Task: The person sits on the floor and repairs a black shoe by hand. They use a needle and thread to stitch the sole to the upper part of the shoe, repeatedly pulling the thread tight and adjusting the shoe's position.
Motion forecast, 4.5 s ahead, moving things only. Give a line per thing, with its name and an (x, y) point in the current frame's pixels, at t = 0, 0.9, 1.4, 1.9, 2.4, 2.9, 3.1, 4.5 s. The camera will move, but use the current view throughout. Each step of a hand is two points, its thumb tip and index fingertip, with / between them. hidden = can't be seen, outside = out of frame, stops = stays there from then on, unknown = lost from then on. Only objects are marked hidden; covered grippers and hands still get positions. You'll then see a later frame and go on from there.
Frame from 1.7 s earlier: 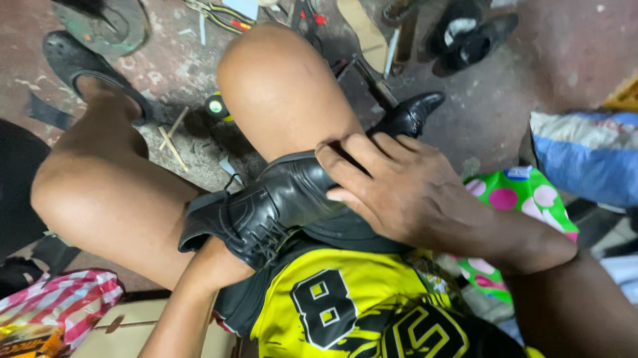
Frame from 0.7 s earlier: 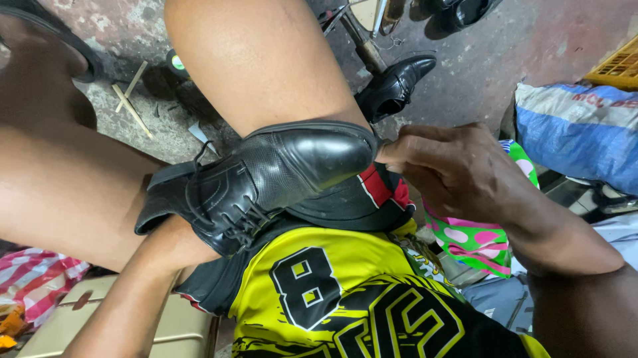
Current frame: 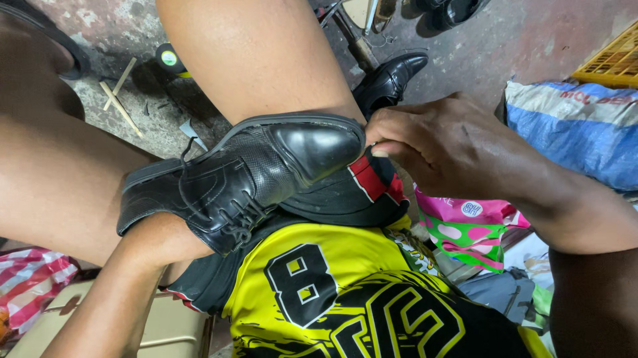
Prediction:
black lace-up leather shoe: (247, 179) (243, 173) (244, 164) (242, 175) (225, 186) (225, 197) (242, 191) (272, 148)
wooden-handled stitching awl: hidden (370, 149) (360, 142) (366, 142) (389, 127) (419, 123) (413, 134) (423, 128)
left hand: (255, 208)/(256, 170) (247, 200)/(249, 166) (235, 197)/(237, 172) (223, 210)/(229, 193) (199, 233)/(206, 225) (173, 271)/(184, 262) (176, 252)/(162, 228) (334, 174)/(342, 135)
right hand: (374, 149)/(381, 145) (368, 157)/(369, 149) (364, 146)/(366, 129) (354, 155)/(373, 127) (343, 166)/(407, 127) (378, 164)/(442, 125) (378, 180)/(433, 137) (413, 151)/(399, 162)

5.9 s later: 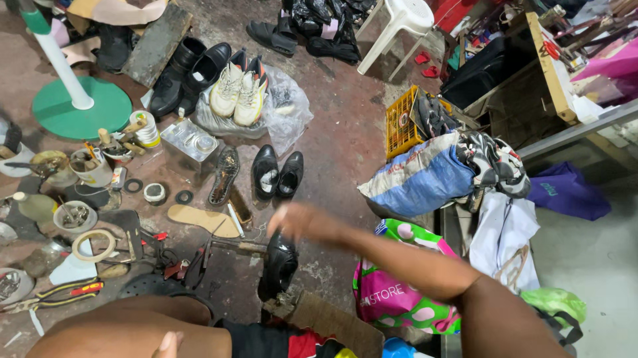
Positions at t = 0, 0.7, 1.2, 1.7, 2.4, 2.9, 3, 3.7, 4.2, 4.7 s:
wooden-handled stitching awl: hidden hidden (230, 355) (219, 343) outside outside outside (217, 339) (229, 298) (224, 337)
right hand: (287, 217)/(279, 228) (250, 357)/(237, 353) outside outside/(178, 338) outside/(167, 355) outside/(170, 353) outside/(167, 356) outside/(195, 330) (222, 328)/(211, 291) outside/(189, 329)

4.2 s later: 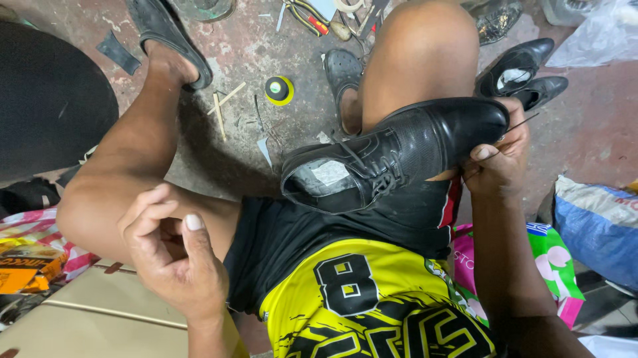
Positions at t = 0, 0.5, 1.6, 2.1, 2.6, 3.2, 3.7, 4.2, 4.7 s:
black lace-up leather shoe: (394, 151) (376, 157) (324, 177) (344, 168) (344, 166) (382, 165) (390, 163) (364, 165) (355, 164)
wooden-handled stitching awl: (505, 133) (473, 154) (461, 181) (463, 188) (433, 158) (538, 121) (524, 109) (455, 165) (455, 138)
black stitching thread: hidden hidden hidden hidden hidden (371, 153) (395, 142) hidden hidden
left hand: (194, 212)/(179, 210) (309, 194)/(311, 189) (285, 193)/(285, 182) (299, 202)/(308, 195) (316, 200)/(332, 184) (415, 199)/(387, 127) (432, 195)/(409, 121) (288, 222)/(277, 196) (283, 196)/(330, 162)
right hand: (474, 147)/(488, 112) (433, 165)/(455, 118) (438, 190)/(435, 174) (436, 183)/(448, 182) (410, 138)/(428, 144) (524, 132)/(495, 147) (493, 119)/(485, 141) (424, 159)/(432, 138) (446, 137)/(426, 128)

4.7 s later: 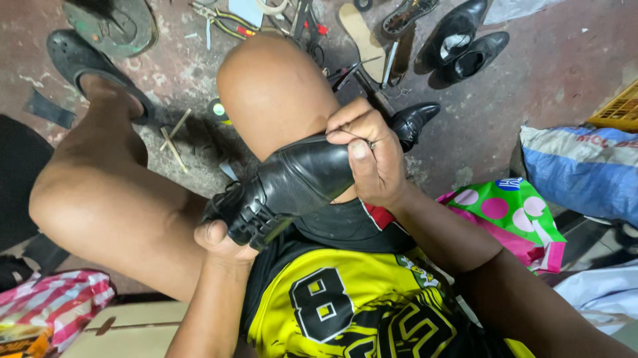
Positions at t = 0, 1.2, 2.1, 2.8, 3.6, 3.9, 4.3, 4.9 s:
black lace-up leather shoe: (284, 186) (272, 216) (260, 205) (250, 226) (267, 231) (275, 228) (288, 221) (304, 212)
wooden-handled stitching awl: (367, 143) (356, 187) (438, 118) (473, 83) (269, 240) (282, 235) (299, 229) hidden
black stitching thread: hidden (335, 195) (330, 158) (360, 148) hidden hidden hidden hidden
left hand: (222, 232)/(268, 184) (197, 205)/(264, 176) (288, 236)/(220, 148) (230, 255)/(237, 154) (269, 268)/(268, 180) (282, 264)/(273, 182) (290, 246)/(288, 172) (327, 243)/(322, 171)
right hand: (356, 146)/(340, 138) (340, 247)/(307, 149) (492, 92)/(433, 84) (481, 61)/(464, 66) (307, 237)/(280, 228) (321, 237)/(285, 229) (341, 235)/(307, 223) (362, 222)/(335, 215)

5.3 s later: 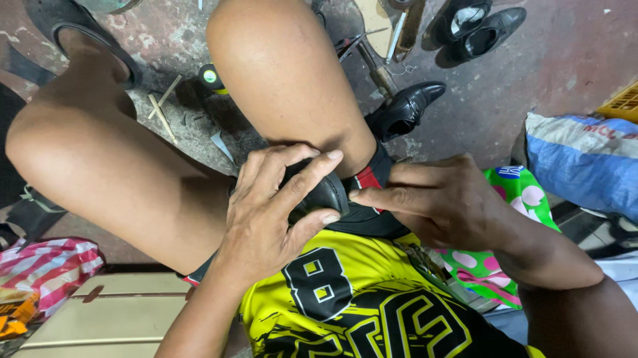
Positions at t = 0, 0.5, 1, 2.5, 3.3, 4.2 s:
black lace-up leather shoe: (311, 191) (324, 176) (325, 173) (295, 175) (289, 169) (215, 63)
left hand: (339, 217)/(332, 154) (357, 202)/(352, 146) (359, 198)/(355, 137) (254, 289)/(276, 197) (266, 288)/(276, 194) (171, 179)/(197, 149)
right hand: (399, 209)/(358, 195) (417, 207)/(376, 182) (388, 199)/(372, 175) (283, 265)/(298, 211) (280, 216)/(294, 207) (235, 189)/(221, 170)

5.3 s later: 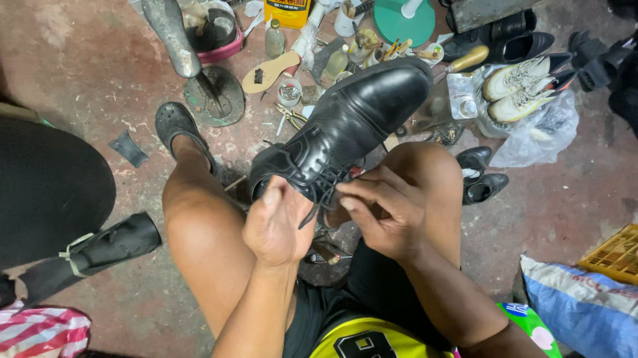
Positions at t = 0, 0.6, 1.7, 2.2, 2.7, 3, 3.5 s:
black lace-up leather shoe: (344, 127) (317, 141) (340, 143) (335, 140) (328, 143) (347, 134) (352, 140)
left hand: (271, 193)/(312, 150) (303, 199)/(322, 153) (294, 178)/(309, 172) (287, 185)/(309, 161) (292, 197)/(313, 161) (284, 187)/(305, 168) (304, 190)/(328, 152)
right hand: (344, 195)/(347, 182) (346, 189)/(350, 195) (345, 182)/(351, 177) (351, 173)/(348, 169) (337, 186)/(344, 183) (348, 175)/(357, 163) (347, 184)/(357, 177)

